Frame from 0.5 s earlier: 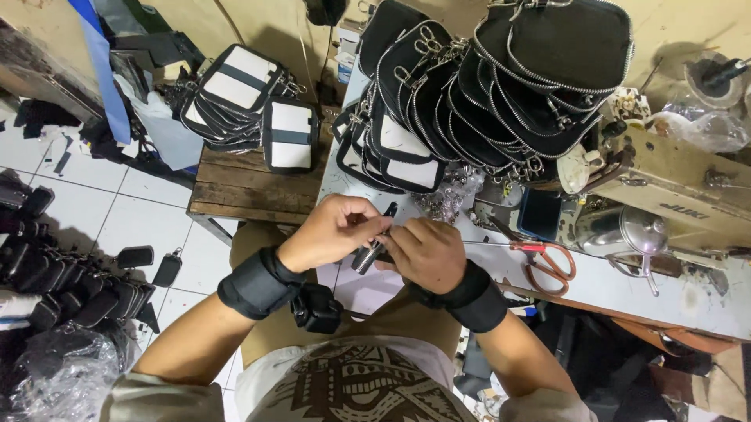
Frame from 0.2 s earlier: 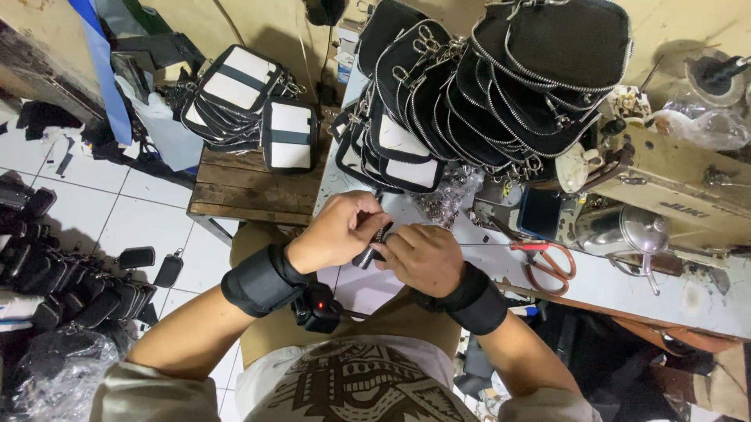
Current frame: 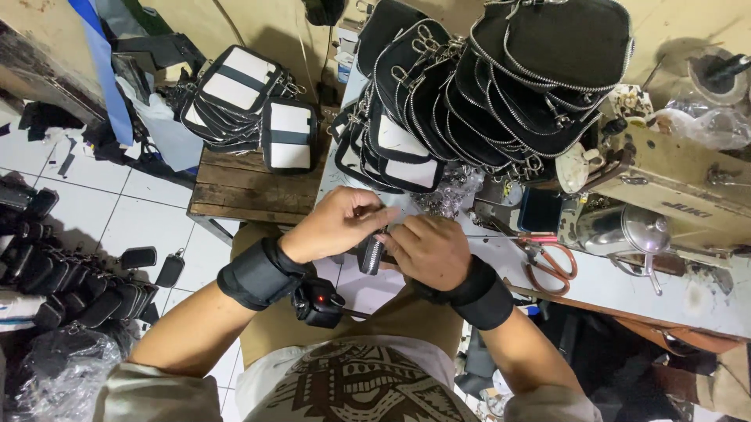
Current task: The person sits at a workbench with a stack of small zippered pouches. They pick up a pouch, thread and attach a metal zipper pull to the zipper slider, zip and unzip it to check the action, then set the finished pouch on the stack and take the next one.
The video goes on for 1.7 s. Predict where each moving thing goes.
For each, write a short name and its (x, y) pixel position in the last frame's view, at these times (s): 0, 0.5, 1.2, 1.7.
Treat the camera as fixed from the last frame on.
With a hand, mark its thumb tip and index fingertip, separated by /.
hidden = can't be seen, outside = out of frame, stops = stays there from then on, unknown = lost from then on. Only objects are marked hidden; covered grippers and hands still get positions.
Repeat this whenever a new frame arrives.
small black zippered pouch: (372, 244) (375, 224) (381, 230) (377, 240)
left hand: (388, 215)/(386, 226) (383, 220)/(381, 210) (388, 267)/(394, 218) (384, 263)/(389, 225)
right hand: (383, 235)/(396, 236) (382, 248)/(396, 251) (402, 224)/(405, 202) (398, 233)/(400, 219)

